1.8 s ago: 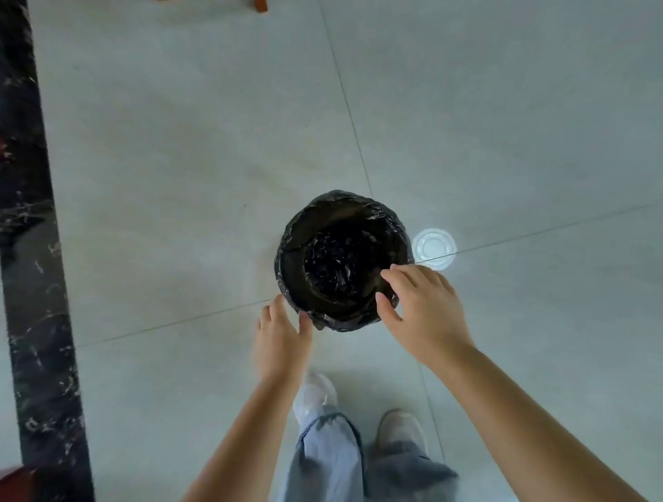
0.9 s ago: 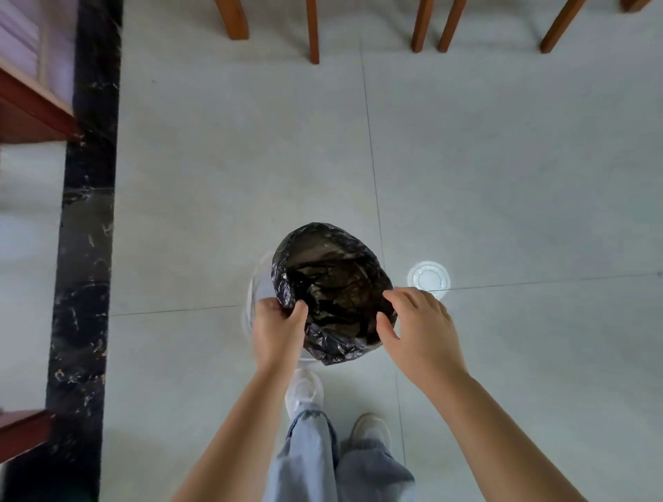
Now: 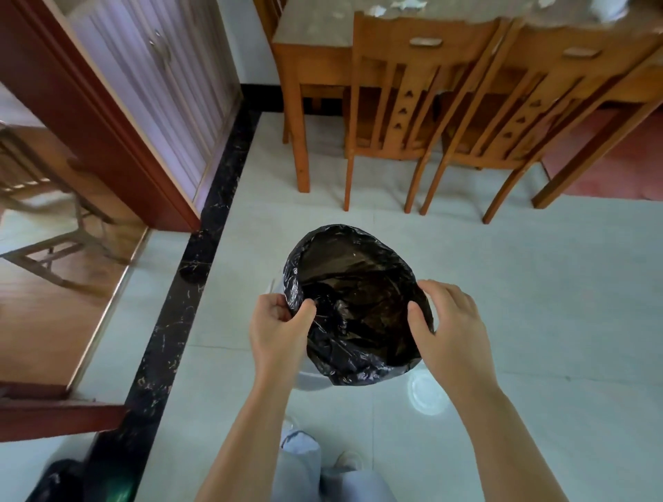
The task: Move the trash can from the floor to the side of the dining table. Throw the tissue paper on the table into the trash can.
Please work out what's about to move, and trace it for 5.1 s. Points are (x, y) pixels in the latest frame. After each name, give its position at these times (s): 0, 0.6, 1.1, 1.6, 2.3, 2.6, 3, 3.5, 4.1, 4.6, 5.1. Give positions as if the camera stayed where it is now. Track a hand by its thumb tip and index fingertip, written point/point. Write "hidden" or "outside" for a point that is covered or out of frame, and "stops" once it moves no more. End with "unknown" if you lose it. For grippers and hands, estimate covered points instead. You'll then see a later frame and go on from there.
trash can with black liner: (354, 305) (246, 223) (240, 93) outside outside outside outside outside outside outside outside
small crumpled white tissue: (377, 10) (377, 10) (377, 10) (377, 10) (377, 10) (377, 10) (377, 10) (365, 16) outside outside outside
left hand: (309, 300)/(293, 302) (200, 223)/(182, 227) (202, 93)/(190, 102) outside outside outside outside outside outside outside outside
right hand: (412, 303)/(418, 281) (321, 211)/(326, 189) (328, 89)/(336, 77) outside outside outside outside (371, 15)/(371, 16) outside outside outside

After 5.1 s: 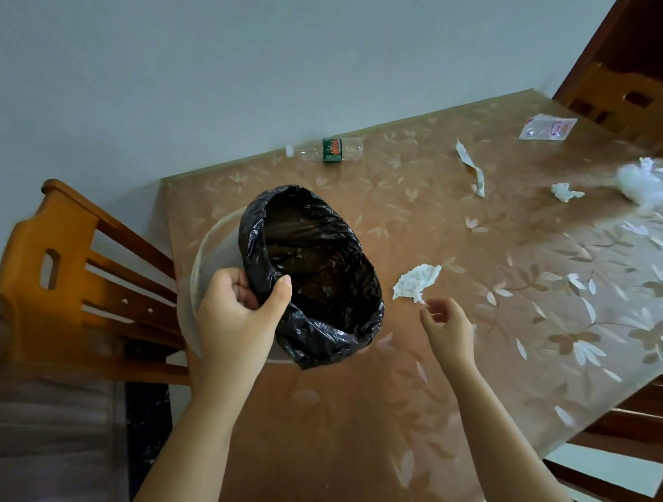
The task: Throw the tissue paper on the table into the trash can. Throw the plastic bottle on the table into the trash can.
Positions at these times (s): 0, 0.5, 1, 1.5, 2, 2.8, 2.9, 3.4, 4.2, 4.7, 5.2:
trash can with black liner: (305, 277) (326, 244) (327, 251) (300, 311) (245, 381) (171, 381) (132, 402) outside outside outside (110, 114)
small crumpled white tissue: (298, 328) (316, 271) (319, 280) (292, 345) (236, 421) hidden hidden hidden hidden hidden hidden
larger crumpled white tissue: (416, 282) (416, 282) (414, 286) (405, 310) (318, 334) (195, 407) (162, 425) outside outside (18, 155) hidden
left hand: (285, 275)/(264, 289) (303, 249)/(283, 259) (300, 255)/(281, 266) (261, 316)/(243, 326) (199, 383)/(176, 406) (106, 407)/(95, 424) (57, 429)/(52, 449) outside outside outside (99, 93)/(90, 106)
right hand: (423, 309)/(423, 302) (415, 292)/(422, 280) (415, 309)/(412, 305) (421, 324)/(417, 322) (340, 352)/(336, 358) (249, 338)/(245, 314) (212, 358)/(209, 327) outside outside (153, 182)/(168, 170) (245, 170)/(258, 158)

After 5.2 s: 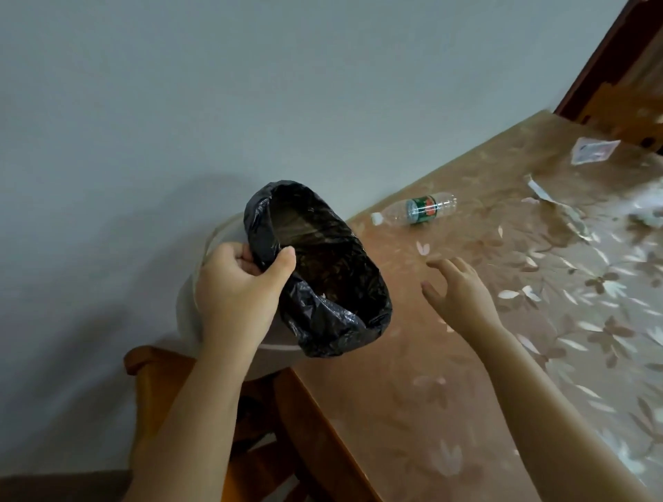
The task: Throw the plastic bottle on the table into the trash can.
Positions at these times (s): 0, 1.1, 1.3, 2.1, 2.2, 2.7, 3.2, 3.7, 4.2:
trash can with black liner: (307, 272) (353, 220) (355, 219) (359, 221) (359, 223) (353, 240) (349, 291) (352, 373) outside
larger crumpled white tissue: hidden (362, 234) (364, 232) (367, 235) (367, 237) (364, 258) (359, 314) (367, 407) hidden
clear plastic bottle with green label: (418, 210) (419, 208) (418, 208) (422, 224) (425, 232) (416, 235) (410, 217) (373, 311) (404, 458)
left hand: (290, 244)/(266, 263) (336, 201)/(313, 220) (339, 201)/(315, 218) (343, 204)/(318, 221) (342, 205)/(316, 222) (333, 222)/(308, 239) (317, 278)/(296, 291) (305, 352)/(284, 360) outside/(340, 501)
right hand: (424, 283)/(429, 263) (402, 214)/(400, 200) (402, 216)/(398, 199) (403, 225)/(401, 208) (402, 231)/(399, 214) (399, 240)/(409, 209) (393, 239)/(415, 180) (348, 340)/(372, 255) (510, 457)/(524, 397)

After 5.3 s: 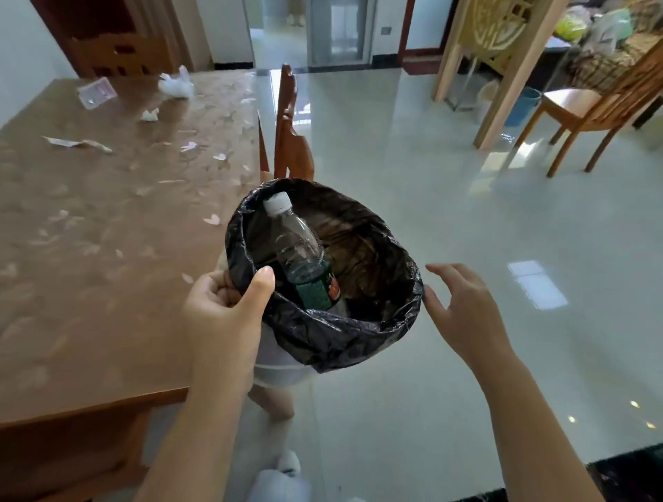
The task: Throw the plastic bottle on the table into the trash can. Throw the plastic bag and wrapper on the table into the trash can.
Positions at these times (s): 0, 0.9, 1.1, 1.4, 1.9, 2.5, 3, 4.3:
trash can with black liner: (323, 276) (410, 119) (413, 97) (402, 62) (354, 32) (288, 9) (233, 8) (202, 41)
clear plastic bottle with green label: (305, 259) (402, 109) (406, 88) (396, 55) (349, 26) (283, 3) (227, 2) (194, 38)
left hand: (268, 269)/(252, 278) (390, 107)/(381, 114) (394, 85)/(385, 93) (384, 56)/(378, 65) (339, 27)/(335, 33) (275, 7)/(275, 8) (225, 5)/(229, 8) (209, 32)/(216, 41)
right hand: (423, 286)/(427, 266) (458, 135)/(460, 129) (449, 102)/(450, 97) (435, 59)/(433, 55) (372, 27)/(369, 24) (304, 9)/(300, 7) (246, 9)/(238, 7) (186, 87)/(176, 89)

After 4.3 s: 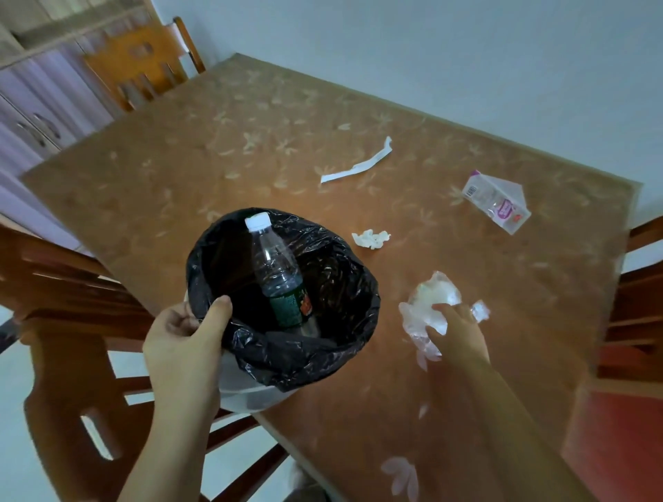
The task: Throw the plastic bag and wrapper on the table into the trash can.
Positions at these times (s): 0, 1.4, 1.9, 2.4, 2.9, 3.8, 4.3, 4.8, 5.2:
trash can with black liner: (282, 301) (196, 301) (204, 246) (261, 192) (243, 206) (202, 281) (253, 350) outside outside
clear plastic bottle with green label: (280, 276) (184, 247) (194, 205) (260, 158) (259, 170) (219, 233) (280, 293) (577, 498) outside
crumpled translucent plastic bag: (433, 311) (208, 317) (217, 260) (274, 204) (260, 219) (216, 293) (256, 374) outside outside
small crumpled white tissue: (371, 239) (371, 239) (371, 239) (373, 236) (362, 250) (368, 292) (319, 302) hidden hidden
left hand: (221, 296)/(213, 310) (129, 294)/(103, 329) (154, 243)/(135, 262) (219, 186)/(206, 203) (199, 202)/(187, 218) (147, 276)/(124, 304) (208, 329)/(175, 361) outside outside
right hand: (428, 328)/(433, 307) (285, 287)/(279, 269) (364, 265)/(367, 252) (367, 232)/(368, 231) (359, 254)/(361, 247) (366, 298)/(361, 295) (304, 333)/(308, 309) outside outside

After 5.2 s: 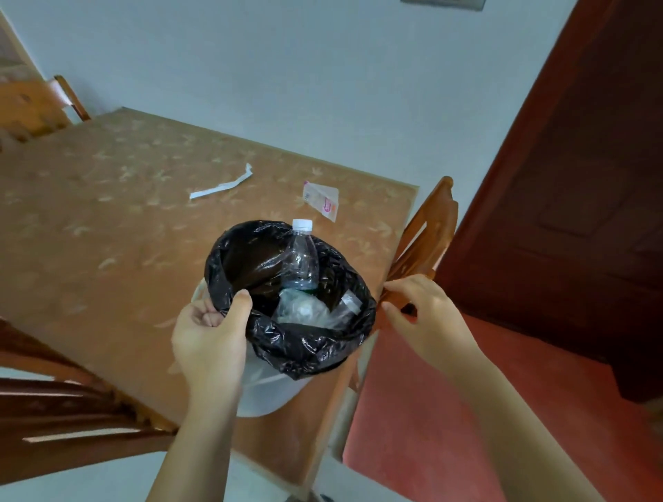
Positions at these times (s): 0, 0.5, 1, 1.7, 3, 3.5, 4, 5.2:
trash can with black liner: (288, 301) (297, 223) (302, 184) (295, 194) (274, 213) (244, 272) (220, 245) (175, 156)
clear plastic bottle with green label: (300, 259) (301, 190) (292, 159) (283, 170) (254, 174) (225, 245) (204, 220) (168, 141)
crumpled translucent plastic bag: (306, 309) (311, 229) (313, 187) (307, 196) (296, 219) (263, 275) (240, 249) (188, 162)
clear wrapper with pink label: (321, 200) (321, 200) (321, 200) (324, 197) (253, 224) (220, 306) (198, 277) (160, 179)
left hand: (237, 292)/(215, 323) (261, 225)/(250, 247) (280, 191)/(284, 208) (277, 198)/(276, 216) (246, 223)/(245, 241) (210, 298)/(215, 316) (187, 266)/(192, 282) (157, 154)/(150, 165)
right hand: (384, 304)/(383, 285) (377, 233)/(374, 223) (351, 195)/(348, 190) (335, 203)/(338, 202) (282, 177)/(286, 173) (260, 235)/(245, 231) (263, 211)/(254, 210) (222, 185)/(216, 186)

